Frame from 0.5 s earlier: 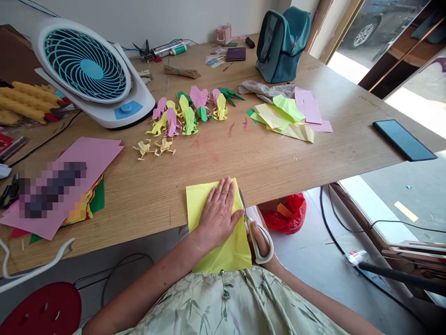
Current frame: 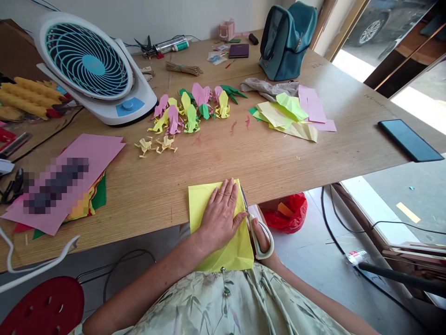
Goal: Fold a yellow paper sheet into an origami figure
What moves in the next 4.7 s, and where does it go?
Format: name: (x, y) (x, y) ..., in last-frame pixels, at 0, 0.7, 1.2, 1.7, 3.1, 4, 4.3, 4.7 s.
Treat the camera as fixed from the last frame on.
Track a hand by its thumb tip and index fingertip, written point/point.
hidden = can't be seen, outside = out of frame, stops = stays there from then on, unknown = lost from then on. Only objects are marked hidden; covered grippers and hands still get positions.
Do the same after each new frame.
yellow paper sheet: (219, 228) (219, 229) (219, 228) (219, 228) (214, 187) (225, 146) (212, 139) (215, 147)
yellow sheet with radial creases: hidden hidden hidden hidden hidden (239, 174) (260, 157) (272, 153)
white-handled scissors: hidden (253, 219) (253, 219) hidden (289, 144) stops
left hand: (247, 212)/(238, 185) (248, 214)/(239, 188) (248, 214)/(239, 187) (246, 213)/(239, 188) (229, 161)/(227, 148) (215, 168)/(228, 158) (197, 158)/(208, 150) (199, 168)/(213, 158)

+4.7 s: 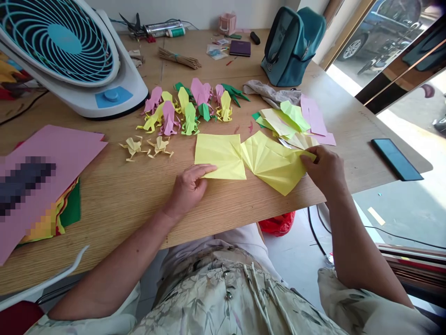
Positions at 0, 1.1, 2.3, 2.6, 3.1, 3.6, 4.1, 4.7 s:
yellow paper sheet: (220, 156) (213, 163) (207, 181) (214, 178) (214, 175) stops
yellow sheet with radial creases: (275, 162) (301, 127) stops
left hand: (201, 178)/(217, 168) (217, 185)/(222, 184) (221, 204)/(223, 200) (214, 186)/(206, 194) (211, 169)/(206, 176) (211, 168)/(206, 167) stops
right hand: (303, 156)/(303, 154) (244, 193)/(237, 178) (249, 196)/(241, 192) (248, 188)/(245, 190) (246, 184)/(248, 184) (249, 184)/(252, 187) stops

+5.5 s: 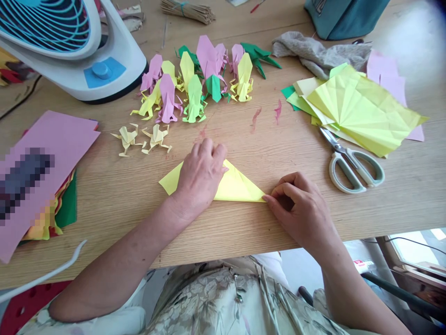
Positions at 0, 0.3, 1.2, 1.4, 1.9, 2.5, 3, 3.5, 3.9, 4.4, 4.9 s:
yellow paper sheet: (223, 181) (211, 174) (217, 172) (218, 172) (218, 172) (218, 172) (215, 171) (208, 174) (228, 219) outside (207, 325)
left hand: (222, 166)/(221, 161) (234, 178)/(229, 178) (249, 187)/(234, 180) (249, 187)/(235, 178) (250, 195)/(245, 171) (252, 203)/(250, 176) (252, 202)/(250, 180) (240, 202)/(252, 184) (214, 231)/(246, 196) unknown
right hand: (267, 196)/(275, 202) (268, 196)/(274, 202) (266, 225)/(267, 201) (265, 225)/(266, 202) (267, 228)/(265, 206) (264, 231)/(265, 206) (276, 225)/(276, 204) (266, 208)/(267, 214) (235, 234)/(233, 187) (202, 273)/(236, 279) (210, 258)/(241, 276)

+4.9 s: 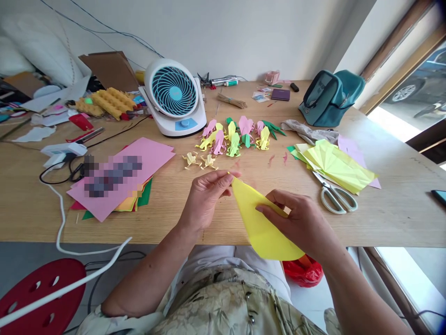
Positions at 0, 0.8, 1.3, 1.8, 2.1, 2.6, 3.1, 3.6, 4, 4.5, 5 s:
yellow paper sheet: (263, 223) (250, 204) (258, 205) (256, 203) (251, 204) (247, 204) (246, 203) (254, 205) (251, 207) stops
left hand: (237, 176)/(239, 175) (292, 255)/(299, 248) (269, 205)/(274, 207) (259, 208)/(267, 207) (257, 212)/(271, 208) (267, 228)/(273, 209) (267, 227)/(273, 208) (259, 199)/(260, 183) (249, 198)/(253, 193) (251, 199)/(252, 201) (252, 198)/(251, 200)
right hand: (260, 207)/(274, 217) (270, 198)/(257, 204) (267, 203)/(263, 208) (296, 211)/(285, 206) (297, 243)/(292, 235) (291, 242)/(293, 223) stops

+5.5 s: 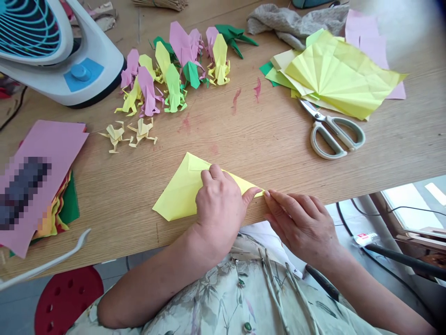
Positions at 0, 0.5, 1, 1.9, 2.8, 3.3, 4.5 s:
left hand: (257, 185)/(224, 182) (253, 184)/(224, 181) (248, 187)/(220, 183) (219, 183)/(220, 180) (241, 213)/(234, 178) (249, 228)/(252, 186) (249, 231)/(245, 192)
right hand: (268, 214)/(264, 196) (270, 212)/(267, 196) (266, 215)/(262, 196) (270, 214)/(262, 210) (264, 218)/(258, 197) (257, 221)/(255, 195) (244, 191)/(225, 188)

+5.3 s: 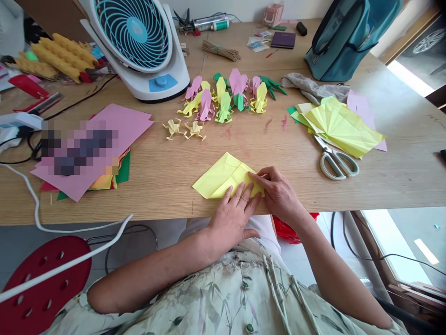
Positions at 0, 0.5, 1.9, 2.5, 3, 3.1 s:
yellow paper sheet: (227, 179) (229, 180) (231, 178) (231, 179) (239, 192) (241, 191)
left hand: (260, 235)/(259, 193) (238, 241)/(231, 197) (243, 227)/(238, 190) (230, 233)/(227, 194) (224, 223)/(221, 190) (216, 210)/(210, 183)
right hand: (264, 188)/(247, 176) (266, 189)/(248, 176) (255, 214)/(260, 187) (249, 199)/(248, 173) (272, 222)/(260, 208) (274, 220)/(265, 206)

